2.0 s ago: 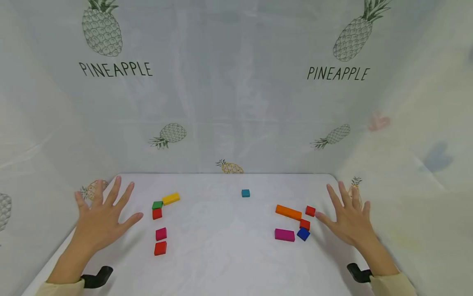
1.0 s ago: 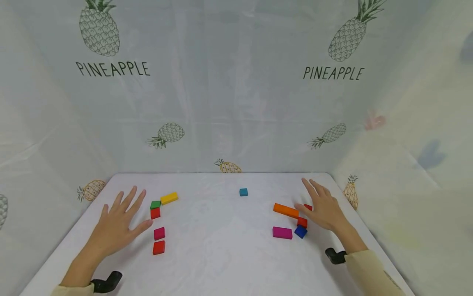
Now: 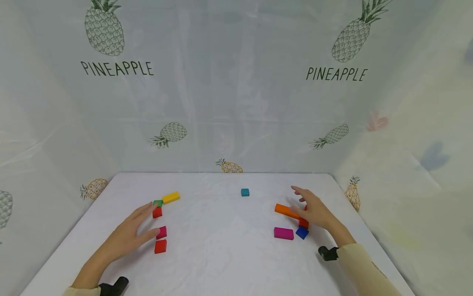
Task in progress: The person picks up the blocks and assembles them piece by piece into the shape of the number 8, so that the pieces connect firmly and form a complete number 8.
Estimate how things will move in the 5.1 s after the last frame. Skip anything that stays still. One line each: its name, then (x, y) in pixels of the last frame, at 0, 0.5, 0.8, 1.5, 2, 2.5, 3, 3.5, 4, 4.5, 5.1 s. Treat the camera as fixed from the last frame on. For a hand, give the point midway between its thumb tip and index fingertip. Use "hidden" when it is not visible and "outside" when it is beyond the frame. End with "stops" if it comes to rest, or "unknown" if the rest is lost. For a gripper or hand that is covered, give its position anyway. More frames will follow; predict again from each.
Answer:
long orange block: (287, 211) (287, 211) (287, 211) (287, 211) (287, 211) (287, 211) (287, 211) (287, 211) (276, 207) (258, 205) (244, 206)
left hand: (156, 220) (160, 228) (162, 232) (160, 237) stops
right hand: (293, 200) (291, 204) (291, 207) (291, 212) (291, 214) (292, 214) (291, 214) (290, 213) (280, 209) (261, 207) (245, 209)

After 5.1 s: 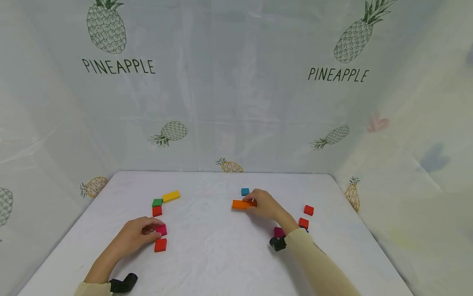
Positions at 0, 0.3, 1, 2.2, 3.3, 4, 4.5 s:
long orange block: (245, 206) (240, 207) (230, 213) (225, 215) stops
small pink block: (161, 230) (161, 230) (161, 230) (161, 230) (161, 230) (160, 228) (169, 221)
left hand: (160, 235) (160, 235) (160, 235) (160, 235) (160, 235) (160, 233) (167, 225)
right hand: (246, 208) (241, 209) (232, 216) (226, 218) stops

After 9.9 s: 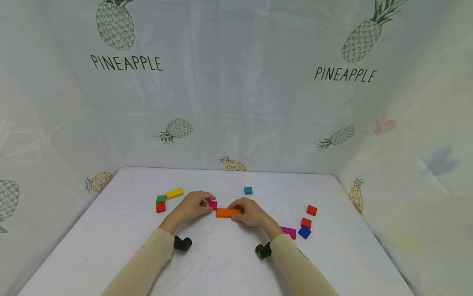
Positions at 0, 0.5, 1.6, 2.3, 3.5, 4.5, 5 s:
left hand: (214, 208) (210, 207) (190, 212) (176, 226) (164, 242) (164, 245) (164, 246)

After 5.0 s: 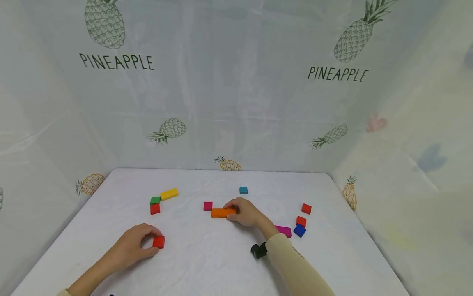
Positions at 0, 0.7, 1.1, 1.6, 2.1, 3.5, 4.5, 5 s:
small red block: (159, 243) (159, 243) (165, 240) (175, 234) (187, 230) (205, 223) stops
left hand: (158, 249) (158, 249) (165, 245) (175, 240) (187, 234) (206, 227) stops

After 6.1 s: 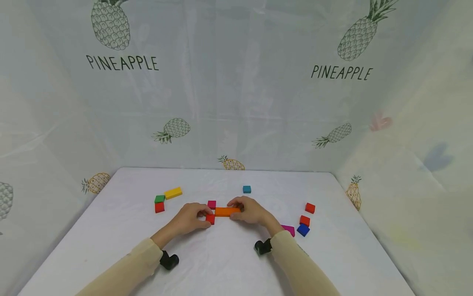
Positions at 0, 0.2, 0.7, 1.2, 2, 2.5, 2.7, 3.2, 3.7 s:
right hand: (229, 214) (229, 214) (233, 210) (247, 195) (249, 190) stops

